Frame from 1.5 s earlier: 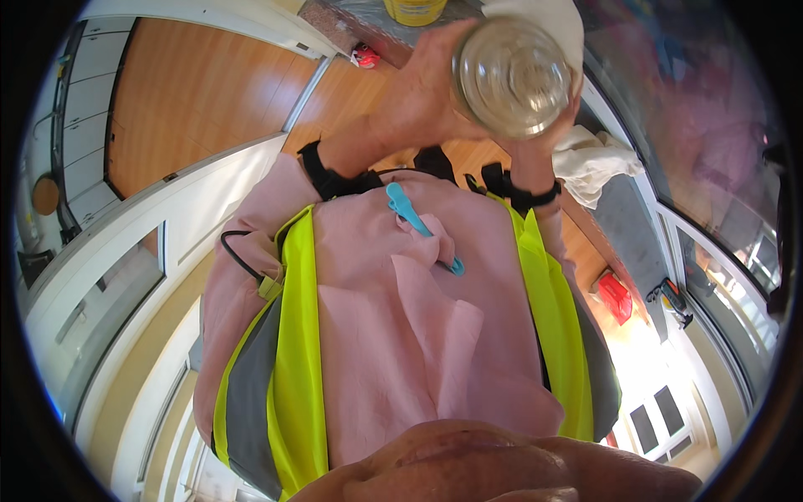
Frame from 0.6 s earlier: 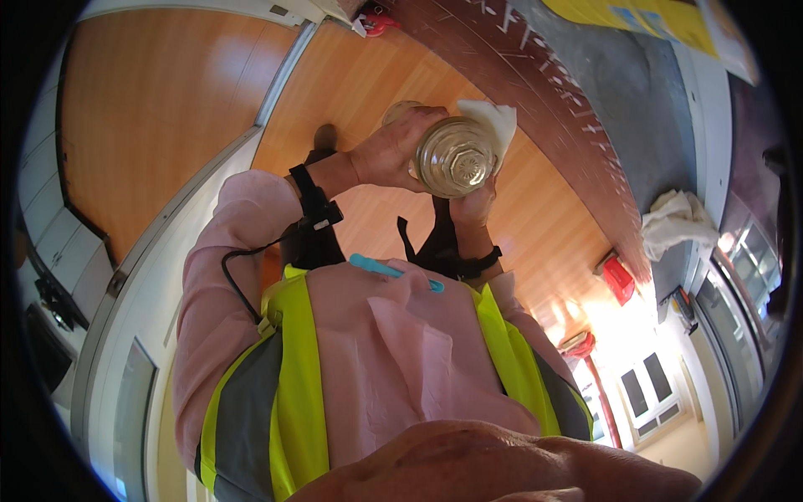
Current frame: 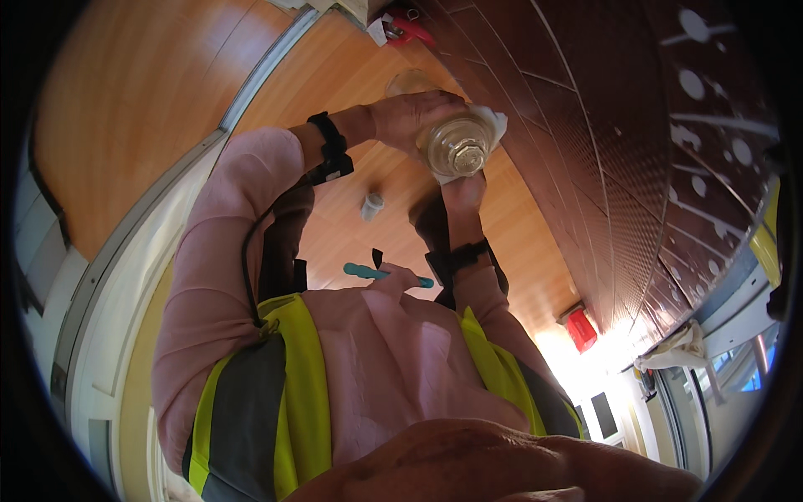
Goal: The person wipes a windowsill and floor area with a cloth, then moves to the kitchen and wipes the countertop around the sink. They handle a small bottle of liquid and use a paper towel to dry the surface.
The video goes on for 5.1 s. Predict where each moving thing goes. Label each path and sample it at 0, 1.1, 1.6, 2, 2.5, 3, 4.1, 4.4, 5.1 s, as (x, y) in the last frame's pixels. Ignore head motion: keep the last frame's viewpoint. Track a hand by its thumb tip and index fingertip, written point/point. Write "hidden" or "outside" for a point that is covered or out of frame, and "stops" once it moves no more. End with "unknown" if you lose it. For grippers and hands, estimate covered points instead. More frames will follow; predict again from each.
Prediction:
clear glass bottle: (452, 141) (435, 79) (429, 72) stops
small white cloth: (492, 128) (460, 124) (443, 194) (422, 201) (490, 250) (714, 312) (731, 256) (704, 271) (704, 271)
gray scrubbing rag: (373, 203) (373, 203) (368, 199) (361, 210) (382, 356) hidden hidden hidden hidden
left hand: (432, 161)/(468, 113) (404, 93)/(410, 50) (372, 217)/(378, 207) (362, 205)/(360, 198) (354, 207)/(345, 199) unknown
right hand: (475, 153)/(465, 133) (471, 124)/(461, 112) (452, 198)/(447, 190) (431, 208)/(430, 202) (492, 283)/(509, 267) (704, 345)/(722, 327) (723, 284)/(740, 261) unknown

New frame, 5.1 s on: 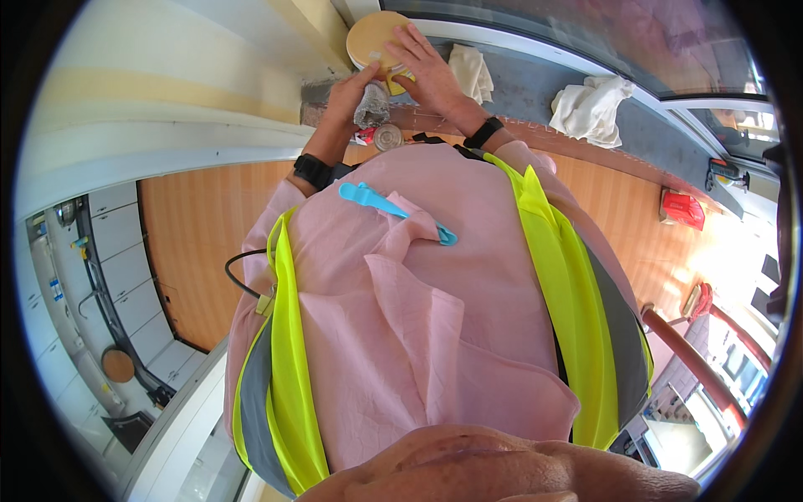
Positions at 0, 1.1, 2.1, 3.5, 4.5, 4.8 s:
gray scrubbing rag: (371, 107) (353, 107) (270, 178) (264, 178) (276, 188) (279, 189)
round tan lid: (380, 44) (360, 40) (291, 115) (300, 106) (292, 124) (291, 125)
left hand: (375, 62)/(382, 75) (364, 59)/(349, 61) (299, 138)/(296, 131) (306, 129)/(304, 119) (298, 144)/(297, 137) (298, 145)/(295, 138)
right hand: (397, 78)/(387, 45) (417, 50)/(412, 37) (408, 31)/(408, 24) (406, 30)/(404, 22) (376, 53)/(367, 48) (380, 45)/(367, 46)

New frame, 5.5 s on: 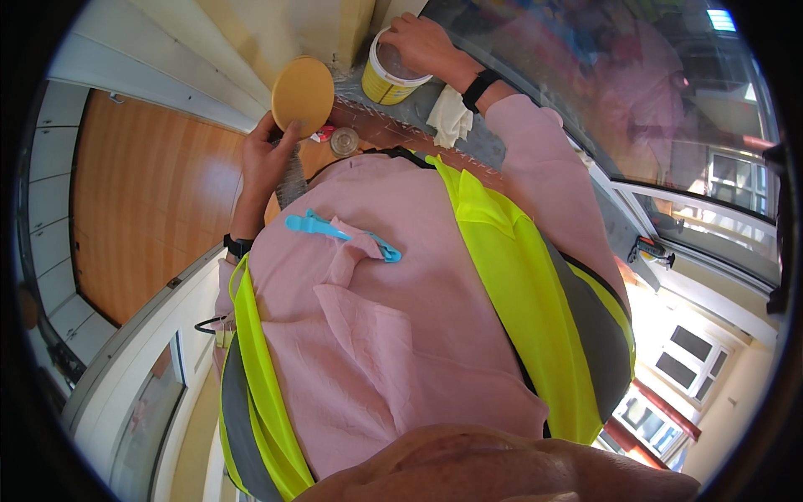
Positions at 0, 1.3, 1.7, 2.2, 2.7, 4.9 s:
gray scrubbing rag: (291, 179) (288, 175) (283, 174) (284, 165) (283, 162) (284, 132)
round tan lid: (302, 98) (309, 95) (302, 93) (301, 88) (298, 87) (312, 70)
left hand: (295, 123)/(291, 112) (301, 117)/(300, 108) (294, 117)/(293, 104) (293, 109)/(292, 100) (290, 107)/(289, 98) (298, 87)/(299, 80)
right hand: (404, 47)/(382, 41) (433, 52)/(450, 41) (427, 47)/(432, 26) (394, 68)/(415, 13) (395, 70)/(418, 31) (403, 64)/(409, 62)

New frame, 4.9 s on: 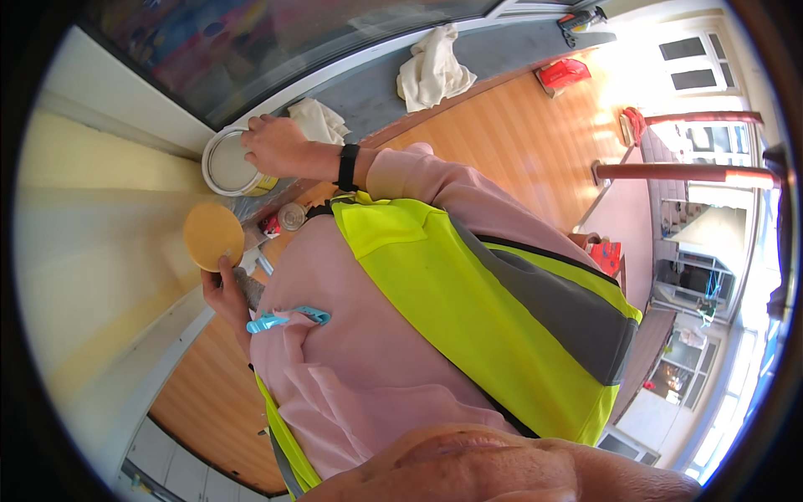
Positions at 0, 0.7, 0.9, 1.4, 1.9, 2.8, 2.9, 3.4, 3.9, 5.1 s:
gray scrubbing rag: (251, 289) (277, 295) (327, 268) (438, 177) hidden hidden hidden hidden (490, 201) (267, 303)
round tan lid: (213, 237) (261, 230) (312, 199) (456, 124) (498, 73) (540, 56) (544, 57) (517, 99) (449, 153) (231, 241)
black-handled scissors: hidden hidden hidden hidden hidden hidden hidden hidden (482, 79) (293, 127)
left hand: (221, 259)/(216, 251) (267, 258)/(261, 248) (318, 226)/(307, 213) (454, 142)/(444, 134) (498, 81)/(490, 76) (550, 67)/(544, 70) (554, 68)/(548, 71) (527, 111)/(521, 117) (465, 174)/(458, 180) (244, 267)/(237, 265)
right hand: (250, 158)/(252, 150) (355, 128)/(355, 123) (405, 125)/(403, 121) (499, 139)/(494, 137) (527, 97)/(523, 97) (551, 45)/(551, 46) (550, 42)/(552, 47) (553, 61)/(552, 57) (499, 88)/(475, 78) (313, 127)/(291, 111)

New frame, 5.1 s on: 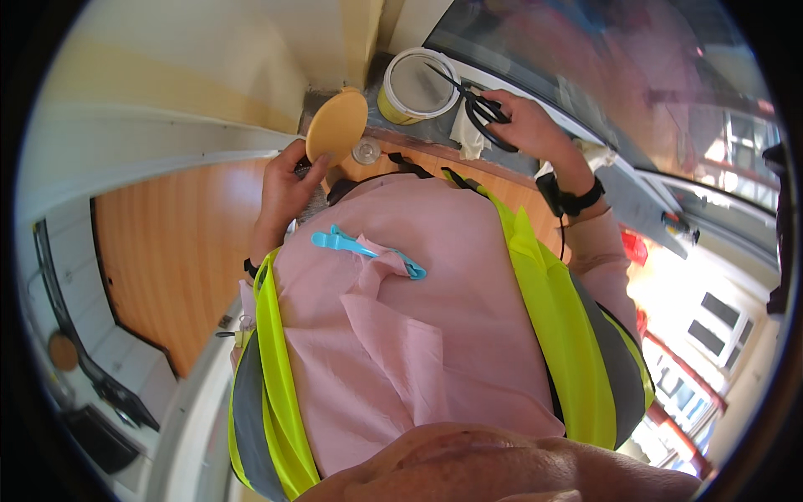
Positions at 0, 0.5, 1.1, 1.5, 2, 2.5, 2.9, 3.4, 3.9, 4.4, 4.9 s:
gray scrubbing rag: (312, 205) (307, 182) (304, 188) (302, 192) (310, 194) (304, 200) (307, 197) (317, 189) (311, 185) stops
round tan lid: (336, 128) (336, 107) (333, 113) (325, 117) (333, 120) (323, 126) (328, 124) (341, 119) (333, 111) (335, 107) (332, 102)
black-handled scissors: (474, 107) (486, 108) (473, 105) (480, 95) (467, 93) (474, 89) (480, 92) (513, 99) (579, 133) (590, 129) (578, 144)
left hand: (325, 159)/(320, 150) (323, 135)/(322, 128) (318, 141)/(319, 130) (312, 146)/(313, 134) (320, 150)/(319, 139) (312, 156)/(312, 143) (315, 155)/(315, 143) (327, 148)/(327, 134) (321, 136)/(317, 123) (322, 133)/(317, 119) (319, 131)/(313, 117)
right hand: (489, 124)/(483, 94) (492, 125)/(492, 121) (488, 109)/(499, 135) (496, 100)/(511, 118) (472, 98)/(486, 117) (482, 95)/(506, 113) (491, 95)/(511, 117) (504, 105)/(522, 128) (500, 119)/(510, 138) (495, 100)/(498, 120) (518, 141)/(510, 143)

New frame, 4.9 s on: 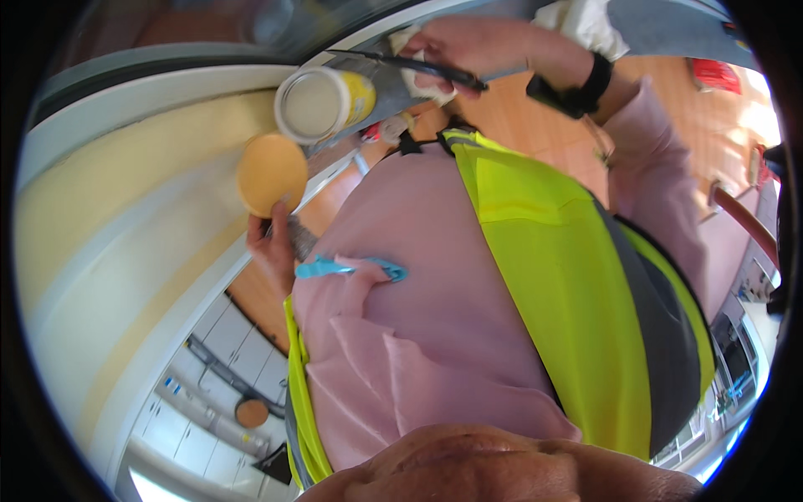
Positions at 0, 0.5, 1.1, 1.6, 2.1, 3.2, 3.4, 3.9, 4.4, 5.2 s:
gray scrubbing rag: (302, 238) (300, 238) (312, 238) (326, 204) (315, 187) (327, 160) (325, 164) (316, 186) (323, 177) (465, 109)
yellow plastic tub: (325, 103) (325, 103) (325, 103) (325, 103) (325, 103) (325, 103) (325, 103) (325, 108) (329, 104) (518, 34)
round tan lid: (272, 176) (263, 175) (264, 181) (293, 126) (302, 108) (313, 96) (313, 98) (316, 96) (320, 100) (520, 28)
black-handled scissors: (414, 67) (603, 61) (639, 57) (614, 23) stops
left hand: (277, 205)/(270, 195) (269, 203)/(264, 193) (275, 207)/(271, 201) (288, 158)/(290, 147) (288, 137)/(300, 127) (297, 124)/(286, 109) (297, 127)/(286, 113) (326, 141)/(289, 107) (336, 138)/(296, 101) (510, 72)/(474, 3)
right hand: (425, 80)/(427, 83) (591, 59)/(598, 52) (632, 62)/(633, 49) (607, 27)/(620, 28) (384, 61)/(371, 44) (330, 107)/(321, 66) (333, 106)/(322, 68) (353, 128)/(339, 52) (353, 127)/(339, 60) (526, 68)/(538, 16)

